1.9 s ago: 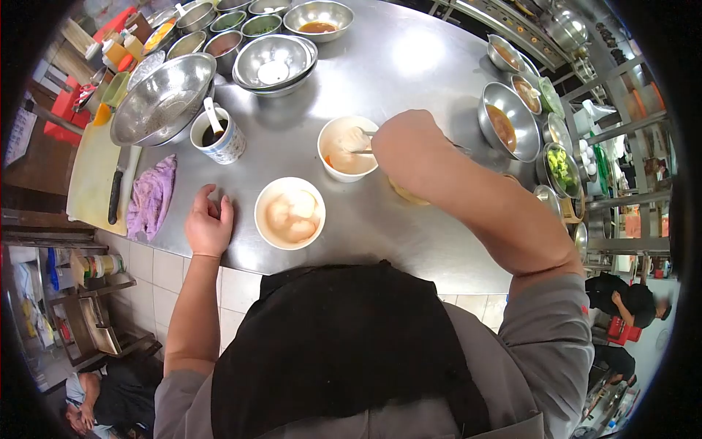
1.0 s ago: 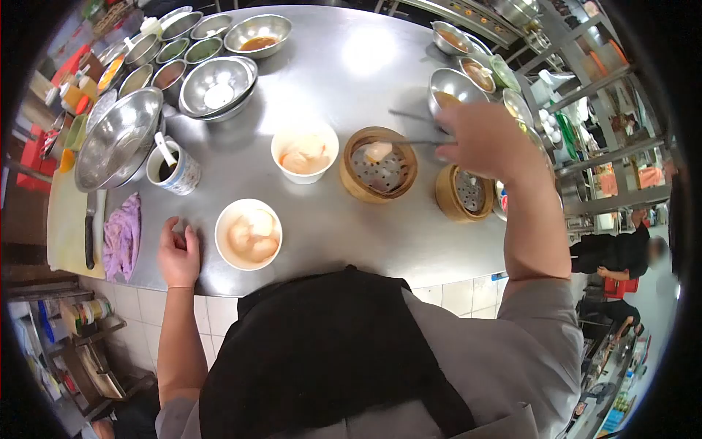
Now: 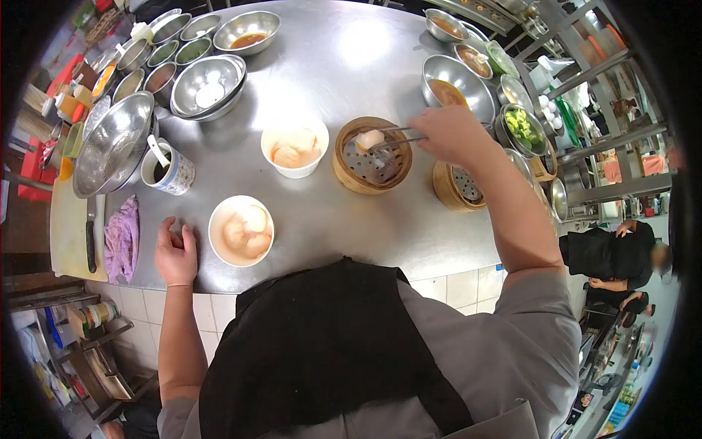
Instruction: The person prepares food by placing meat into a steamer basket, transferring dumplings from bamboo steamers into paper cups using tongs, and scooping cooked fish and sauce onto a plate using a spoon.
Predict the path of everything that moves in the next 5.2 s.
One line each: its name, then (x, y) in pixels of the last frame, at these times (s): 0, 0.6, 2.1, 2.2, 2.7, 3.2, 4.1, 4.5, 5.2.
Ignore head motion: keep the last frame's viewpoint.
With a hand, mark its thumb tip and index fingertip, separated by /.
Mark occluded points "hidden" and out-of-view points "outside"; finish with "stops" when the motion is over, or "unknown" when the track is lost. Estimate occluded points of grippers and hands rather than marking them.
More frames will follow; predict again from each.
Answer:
metal tongs: (404, 134) (384, 116) (377, 127) (388, 145) (41, 169) hidden hidden hidden hidden
bamboo steamer basket: (372, 156) (372, 156) (372, 156) (372, 156) (372, 156) (372, 156) (372, 156) (368, 158) (485, 172)
pale dumpling: (370, 139) (342, 125) hidden hidden hidden hidden hidden hidden hidden
left hand: (184, 228)/(174, 220) (186, 229)/(175, 220) (180, 230)/(171, 222) (174, 230)/(166, 222) (61, 231)/(63, 210) unknown
right hand: (423, 142)/(421, 131) (416, 119)/(409, 109) (373, 166)/(391, 126) (371, 176)/(389, 132) (51, 229)/(47, 171) (102, 190)/(133, 141) (296, 190)/(315, 159) (356, 196)/(376, 180) (471, 197)/(486, 194)

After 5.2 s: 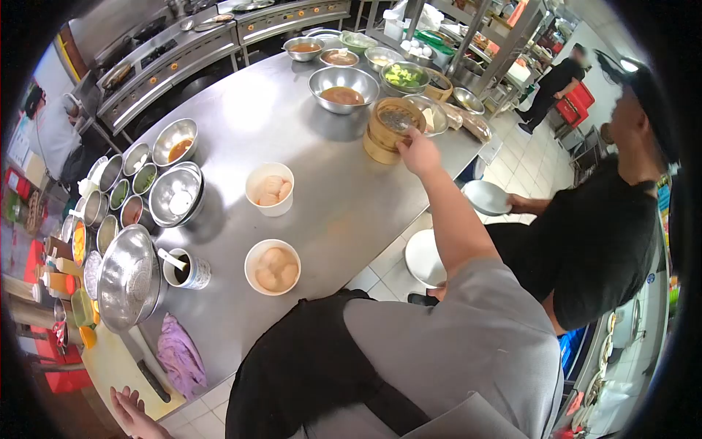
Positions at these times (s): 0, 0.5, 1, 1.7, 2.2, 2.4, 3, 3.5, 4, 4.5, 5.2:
bamboo steamer basket: (396, 123) (392, 126) (384, 134) (376, 139) stops
white paper cup of dumplings: (270, 188) (270, 188) (270, 188) (270, 188) (270, 188) (270, 188) (266, 216) (308, 242) (447, 309) (515, 389) (552, 399)
white paper cup of dumplings: (272, 267) (272, 267) (272, 267) (272, 267) (272, 267) (272, 267) (277, 272) (301, 302) (426, 356) (494, 407) (539, 401)
left hand: (117, 395)/(114, 389) (118, 396)/(112, 388) (118, 389)/(113, 380) (118, 387)/(113, 379) (121, 386)/(115, 377) (123, 381)/(118, 372) (128, 385)/(123, 376) (120, 366)/(114, 350) (209, 370)/(200, 347) (477, 374)/(479, 358) (444, 319)/(436, 311)
right hand: (399, 144)/(408, 135) (397, 146)/(404, 138) (392, 153)/(396, 145) (385, 160)/(389, 152) (351, 159)/(351, 151) (278, 205)/(282, 197) (274, 252)/(279, 243) (304, 281)/(309, 277) (442, 344)/(444, 339) (506, 405)/(505, 402) (548, 403)/(547, 401)

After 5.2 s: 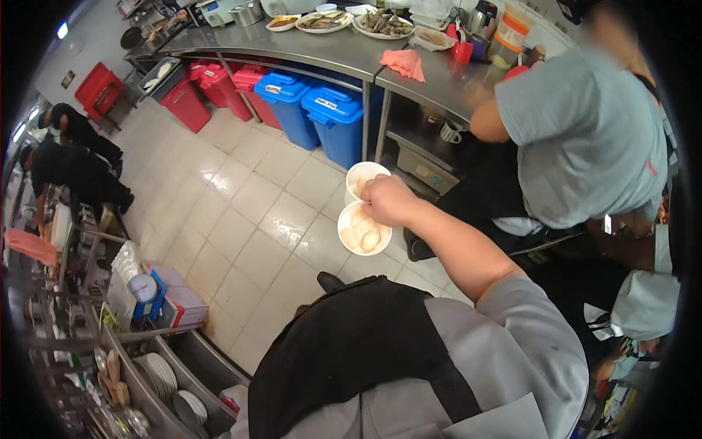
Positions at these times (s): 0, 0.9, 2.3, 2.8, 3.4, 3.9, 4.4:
white paper cup of dumplings: (364, 228) (461, 78) hidden hidden hidden hidden hidden
left hand: (273, 369)/(269, 373) (254, 287)/(248, 295) (277, 416)/(283, 417) outside (248, 438)/(253, 438) outside outside
right hand: (369, 209)/(367, 204) (472, 72)/(475, 68) (228, 238)/(229, 232) (171, 436)/(169, 435) (172, 432)/(169, 434) (171, 432)/(168, 433) (192, 427)/(190, 424)

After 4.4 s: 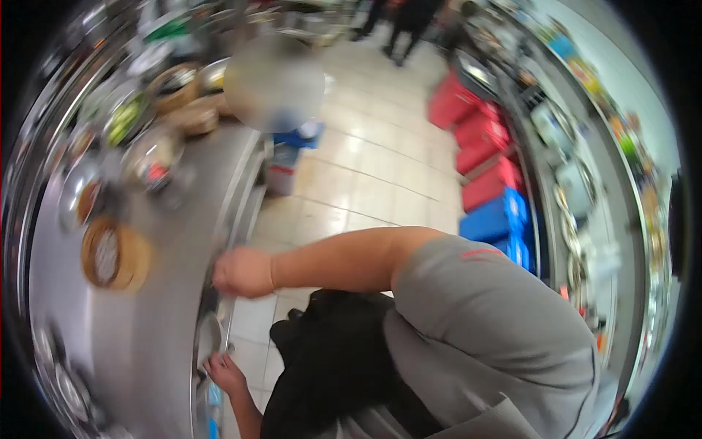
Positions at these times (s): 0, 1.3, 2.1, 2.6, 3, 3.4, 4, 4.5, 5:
white square dish: (211, 338) (525, 206) (561, 260) (568, 253) stops
metal serving spoon: hidden hidden (583, 229) (583, 229) (581, 225) (583, 231) (583, 214) stops
left hand: (224, 353)/(217, 355) (527, 210)/(530, 208) (552, 209)/(556, 207) stops
right hand: (235, 285)/(236, 279) (544, 227)/(532, 229) (565, 270)/(561, 269) (576, 264)/(575, 266) (571, 238)/(572, 241) (577, 245)/(577, 246) (581, 236)/(579, 231) stops

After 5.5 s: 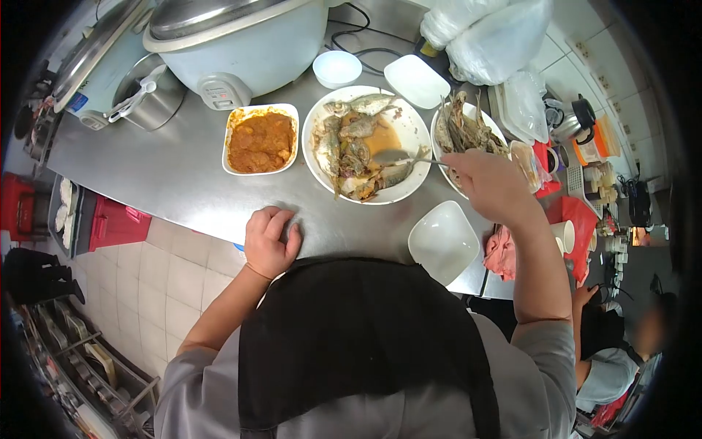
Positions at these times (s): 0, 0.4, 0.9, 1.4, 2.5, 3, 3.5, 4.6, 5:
metal serving spoon: (409, 159) (377, 144) (357, 143) (355, 146) (373, 143) (388, 162) (492, 232) (348, 119) (346, 134)
whole cooked fish: (331, 146) (331, 146) (331, 146) (331, 146) (334, 140) (345, 158) (459, 222) (435, 244) (435, 244)
right hand: (461, 172)/(447, 161) (416, 148)/(413, 154) (396, 145)/(394, 154) (392, 143)/(394, 150) (403, 148)/(395, 147) (423, 165)/(411, 163) (518, 238)/(511, 232) (395, 127)/(390, 124) (391, 128)/(386, 127)

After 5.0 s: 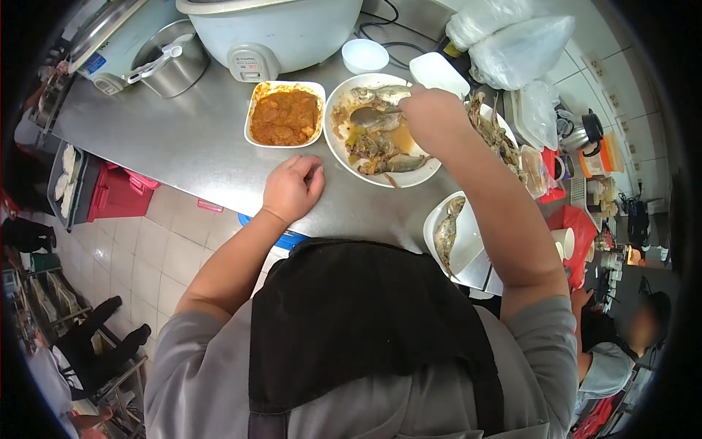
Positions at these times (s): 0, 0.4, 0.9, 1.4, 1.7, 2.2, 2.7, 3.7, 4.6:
metal serving spoon: (381, 113) (370, 128) (374, 147) (402, 143) (485, 206) (495, 220) (484, 174) (445, 156) (479, 238)
yellow-green vegetable piece: (353, 137) (353, 137) (338, 144) (366, 133) (453, 193) (461, 231) (461, 231) (461, 231) hidden
left hand: (319, 171)/(318, 167) (321, 175)/(320, 160) (326, 179)/(333, 153) (324, 175)/(322, 150) (326, 168)/(321, 154) (350, 156)/(351, 150) (345, 153)/(347, 142) stops
right hand: (419, 115)/(413, 115) (415, 130)/(408, 127) (408, 154)/(409, 153) (438, 160)/(436, 158) (514, 225)/(511, 219) (526, 242)/(523, 235) (519, 200)/(514, 189) (473, 190)/(464, 169) (508, 264)/(504, 250)

